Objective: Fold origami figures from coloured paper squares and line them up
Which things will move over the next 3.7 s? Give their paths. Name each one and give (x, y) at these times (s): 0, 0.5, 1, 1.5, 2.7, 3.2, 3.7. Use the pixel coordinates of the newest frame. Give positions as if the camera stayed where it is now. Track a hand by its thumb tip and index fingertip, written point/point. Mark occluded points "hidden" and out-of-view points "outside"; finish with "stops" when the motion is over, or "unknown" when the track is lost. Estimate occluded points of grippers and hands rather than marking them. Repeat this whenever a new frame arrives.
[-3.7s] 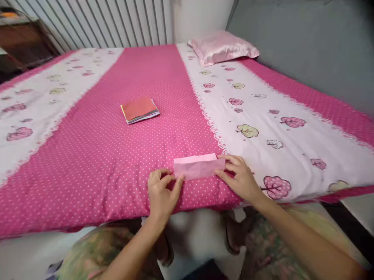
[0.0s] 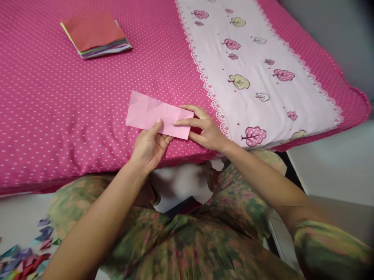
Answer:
pink origami paper: (159, 115) (159, 116) (142, 74) outside (149, 14) (157, 24) (161, 36)
left hand: (161, 120)/(165, 112) (159, 117)/(161, 109) (146, 78)/(149, 70) outside (141, 15)/(136, 1) (149, 6)/(152, 3) (145, 25)/(150, 28)
right hand: (185, 132)/(175, 125) (185, 126)/(174, 118) (184, 85)/(160, 69) outside (178, 9)/outside (161, 23)/(157, 15) (182, 19)/outside

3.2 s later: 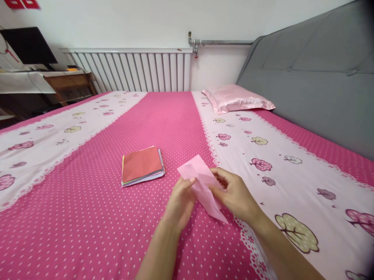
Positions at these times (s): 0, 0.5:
right hand: (206, 184)/(202, 173) (227, 177)/(214, 163)

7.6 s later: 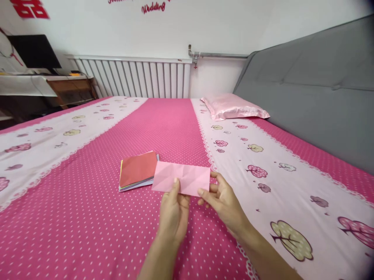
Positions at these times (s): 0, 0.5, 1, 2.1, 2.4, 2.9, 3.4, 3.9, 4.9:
pink origami paper: (182, 178) (190, 182) (189, 175) (195, 182) (212, 205) (204, 192) (204, 184) (199, 176) (202, 182)
left hand: (180, 178)/(180, 170) (186, 179)/(187, 170) (197, 184)/(200, 178) (199, 188)/(200, 186) (217, 207)/(216, 213) (194, 194)/(197, 188) (195, 187)/(198, 179) (195, 186)/(183, 165) (205, 191)/(206, 189)
right hand: (200, 189)/(203, 172) (214, 195)/(201, 188) (208, 188)/(203, 184) (217, 177)/(217, 171) (216, 180)/(214, 167) (214, 191)/(209, 191) (217, 189)/(209, 188) (212, 188)/(208, 187) (210, 190)/(217, 191)

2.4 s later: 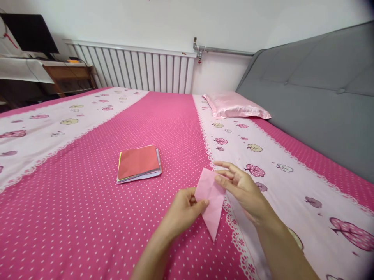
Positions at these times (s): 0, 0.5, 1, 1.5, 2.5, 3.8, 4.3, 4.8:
pink origami paper: (210, 200) (203, 187) (203, 179) (198, 171) (201, 177) (208, 199) stops
left hand: (215, 202)/(213, 208) (193, 189)/(195, 184) (194, 182)/(198, 174) (195, 180)/(183, 160) (204, 186)/(205, 184) (201, 187)/(203, 190) (199, 184)/(201, 185) (200, 184)/(204, 183)
right hand: (216, 176)/(214, 163) (213, 186)/(208, 186) (217, 185)/(208, 183) (212, 183)/(208, 182) (209, 186)/(216, 187) (214, 181)/(214, 179) (211, 183)/(209, 171) (208, 189)/(205, 175)

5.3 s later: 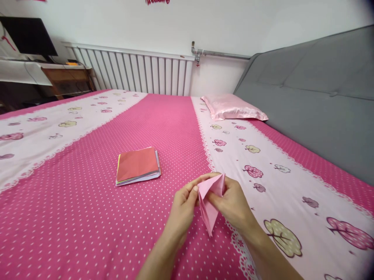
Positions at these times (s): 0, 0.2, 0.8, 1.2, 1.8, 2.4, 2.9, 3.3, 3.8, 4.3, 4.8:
pink origami paper: (210, 199) (210, 198) (206, 193) (198, 188) (200, 189) (205, 188) (206, 186) (216, 200) (217, 202) (212, 207) (210, 213)
left hand: (204, 185)/(206, 178) (202, 183)/(201, 180) (208, 193)/(207, 175) (187, 183)/(189, 167) (196, 179)/(199, 172) (194, 181)/(201, 191) (201, 185)/(200, 179) (209, 195)/(208, 194) (207, 189)/(214, 203) (215, 200)/(216, 206) (208, 193)/(216, 211)
right hand: (204, 189)/(200, 177) (205, 187)/(202, 179) (210, 187)/(202, 176) (215, 192)/(198, 176) (208, 183)/(210, 179) (209, 184)/(208, 179) (213, 181)/(218, 188) (212, 184)/(211, 188) (215, 176)/(214, 187) (209, 179)/(208, 191) (203, 184)/(197, 188)

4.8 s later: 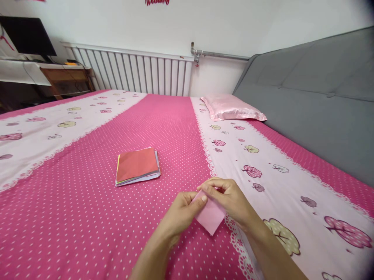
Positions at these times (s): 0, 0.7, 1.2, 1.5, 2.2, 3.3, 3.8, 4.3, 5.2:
pink origami paper: (210, 212) (194, 195) (197, 196) (200, 196) (202, 194) (198, 178) (199, 186) (195, 189) (201, 192)
left hand: (208, 193)/(216, 210) (190, 181)/(195, 187) (193, 182)/(201, 190) (193, 181)/(204, 191) (197, 182)/(206, 192) (197, 187)/(196, 188) (175, 171)/(202, 179) (188, 184)/(193, 178) (191, 183)/(200, 183)
right hand: (203, 184)/(197, 188) (211, 189)/(203, 187) (206, 189)/(204, 189) (204, 185)/(208, 188) (210, 181)/(214, 178) (206, 191)/(204, 185) (216, 183)/(205, 182) (217, 198)/(200, 181) (205, 186)/(208, 188)

